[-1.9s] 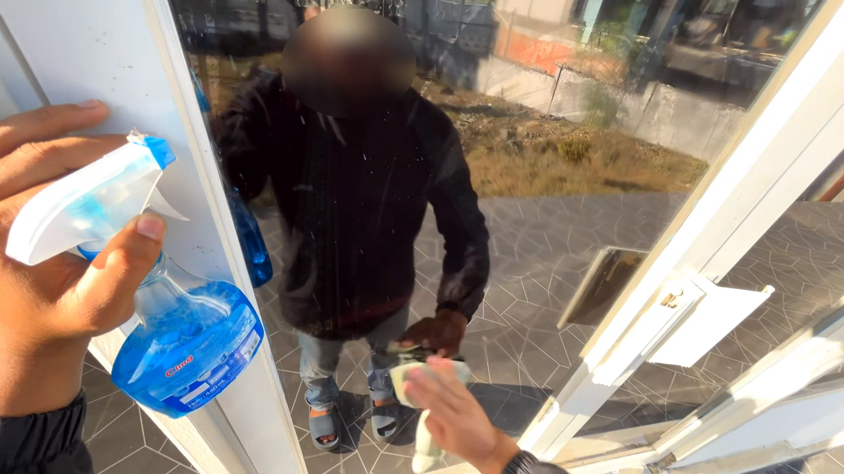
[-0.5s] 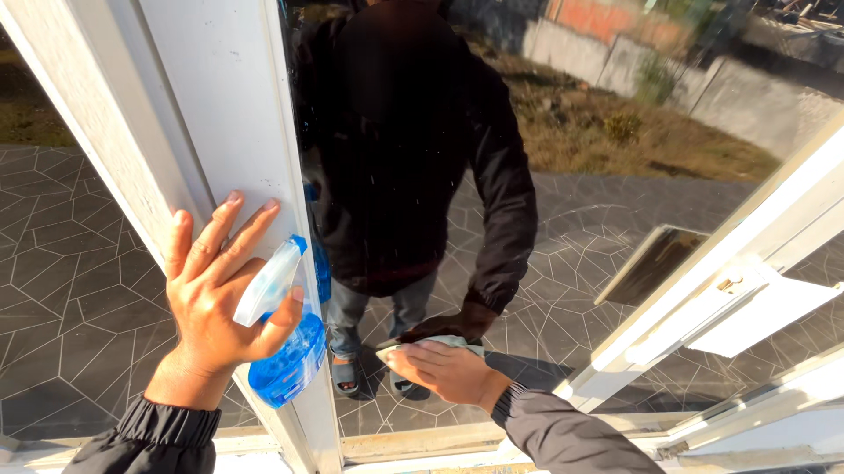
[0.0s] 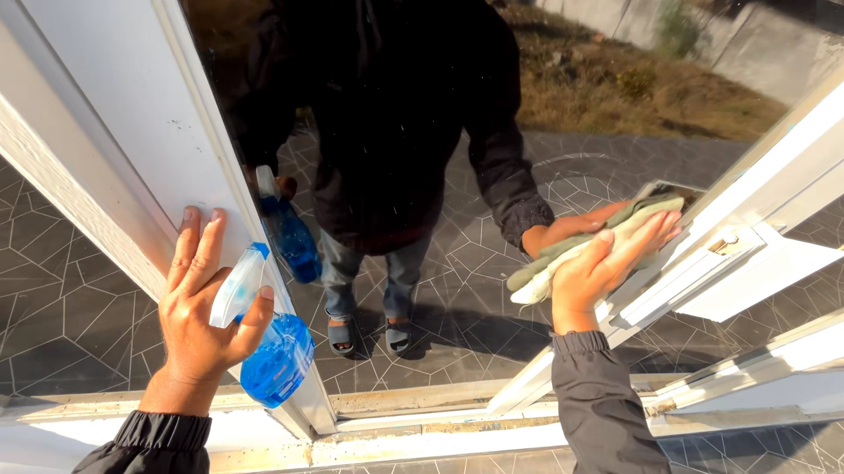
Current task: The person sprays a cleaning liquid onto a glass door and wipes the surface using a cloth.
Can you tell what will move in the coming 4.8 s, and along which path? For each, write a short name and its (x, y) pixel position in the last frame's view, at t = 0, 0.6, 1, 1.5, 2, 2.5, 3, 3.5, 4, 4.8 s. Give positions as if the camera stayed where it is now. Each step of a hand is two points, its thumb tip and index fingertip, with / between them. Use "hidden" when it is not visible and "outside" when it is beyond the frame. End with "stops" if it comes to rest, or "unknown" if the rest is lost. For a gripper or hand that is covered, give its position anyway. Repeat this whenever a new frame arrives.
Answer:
blue spray bottle with white trigger: (265, 329) (306, 339) (368, 407) (436, 455) (339, 468) outside outside (319, 412) (348, 369) (268, 335)
pale green cloth: (587, 250) (436, 365) (493, 409) (503, 417) (438, 416) (361, 464) outside (567, 358) (574, 311) (516, 273)
left hand: (260, 286)/(255, 261) (295, 287)/(281, 273) (360, 372)/(361, 355) (461, 408)/(455, 403) (406, 414)/(398, 410) (319, 403)/(319, 390) (312, 416)/(313, 417) (352, 351)/(349, 348) (358, 318)/(349, 325) (270, 286)/(264, 298)
right hand: (606, 235)/(658, 214) (434, 379)/(410, 361) (521, 375)/(493, 356) (536, 415)/(495, 344) (472, 420)/(466, 387) (406, 459)/(411, 398) outside/(463, 459) (587, 356)/(590, 351) (564, 314)/(601, 309) (481, 271)/(530, 260)

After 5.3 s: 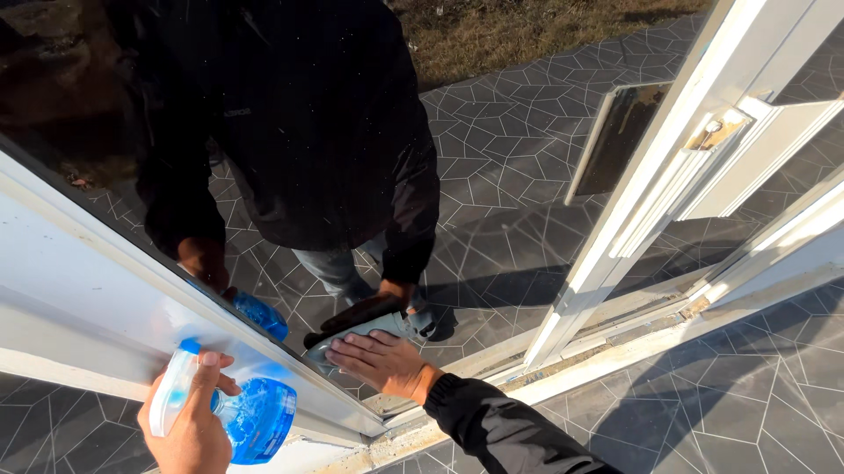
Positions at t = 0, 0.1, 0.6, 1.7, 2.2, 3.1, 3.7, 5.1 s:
blue spray bottle with white trigger: (237, 408) (246, 408) (239, 444) (240, 432) (242, 443) (203, 421) (151, 398) (55, 407)
pale green cloth: (359, 341) (367, 342) (413, 396) (459, 212) (438, 324) (252, 265) (565, 197) outside
left hand: (218, 354)/(222, 361) (220, 353)/(223, 358) (216, 386)/(220, 382) (209, 376)/(216, 376) (211, 382)/(222, 386) (159, 368)/(167, 357) (139, 313)/(160, 313) (27, 288)/(53, 262)
right hand: (351, 371)/(329, 356) (359, 366)/(332, 355) (449, 353)/(415, 348) (408, 237)/(449, 196) (430, 339)/(441, 307) (240, 311)/(221, 250) (542, 213)/(601, 179) (625, 8)/outside

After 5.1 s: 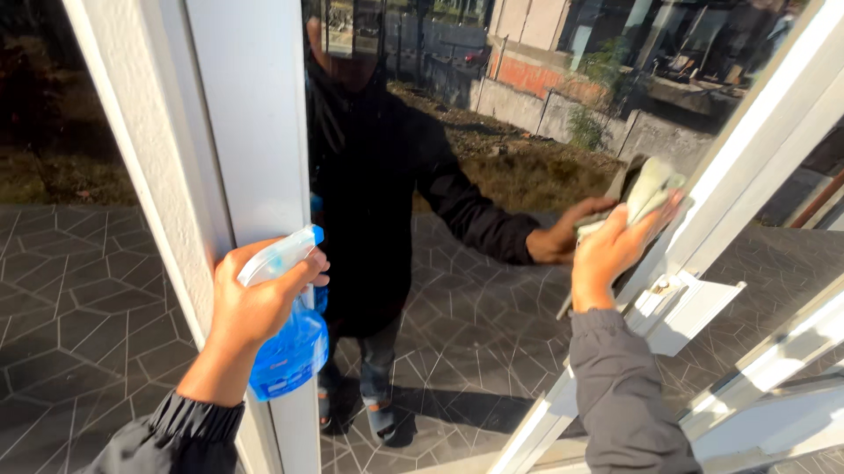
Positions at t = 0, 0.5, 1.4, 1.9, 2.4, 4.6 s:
blue spray bottle with white trigger: (287, 329) (271, 381) outside outside outside outside
pale green cloth: (642, 200) (354, 276) outside outside outside outside
left hand: (315, 254)/(319, 246) (301, 341)/(302, 345) outside outside outside outside
right hand: (623, 208)/(671, 191) (354, 311)/(331, 277) outside outside outside outside

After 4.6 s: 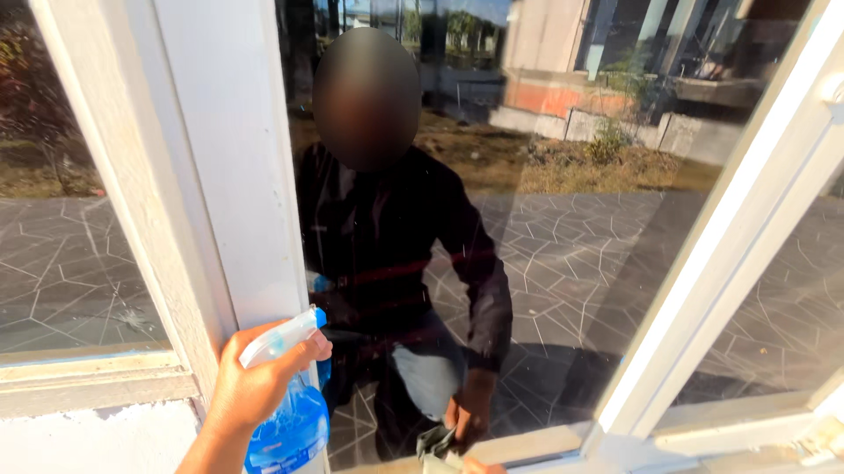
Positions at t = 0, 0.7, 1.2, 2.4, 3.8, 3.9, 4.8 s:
blue spray bottle with white trigger: (286, 404) (305, 407) (295, 410) (291, 411) (306, 407) (306, 408) (302, 413)
pale green cloth: (444, 462) (578, 468) (601, 357) (476, 281) outside outside (563, 208)
left hand: (313, 336)/(321, 339) (329, 345)/(329, 342) (320, 351)/(327, 350) (318, 348)/(324, 347) (329, 349)/(325, 342) (328, 351)/(326, 346) (326, 355)/(324, 346)
right hand: (468, 469)/(452, 466) (591, 465)/(577, 444) (593, 346)/(592, 353) (476, 308)/(453, 271) (538, 472)/(520, 454) (528, 464)/(507, 454) (553, 225)/(589, 188)

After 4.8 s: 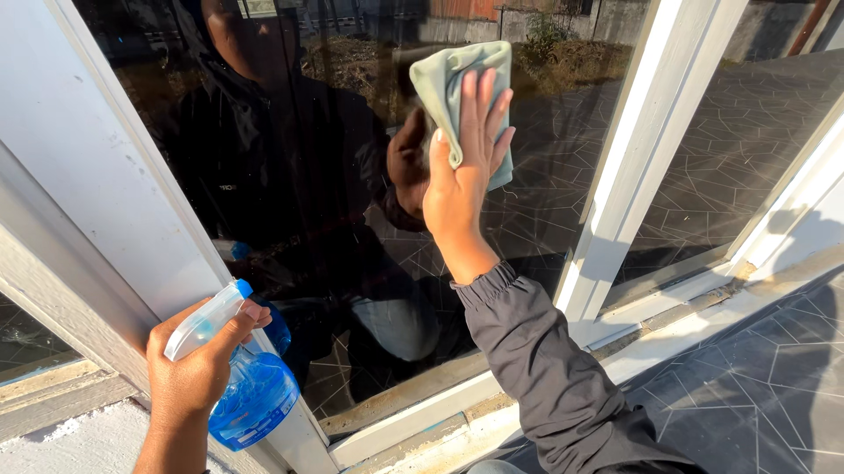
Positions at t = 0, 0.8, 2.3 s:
blue spray bottle with white trigger: (243, 375) (242, 372) (314, 419)
pale green cloth: (464, 105) (403, 414) (426, 378)
left hand: (253, 314)/(252, 306) (248, 315)/(253, 306) (323, 355)/(329, 355)
right hand: (455, 126)/(488, 78) (419, 425)/(409, 412) (450, 403)/(408, 397)

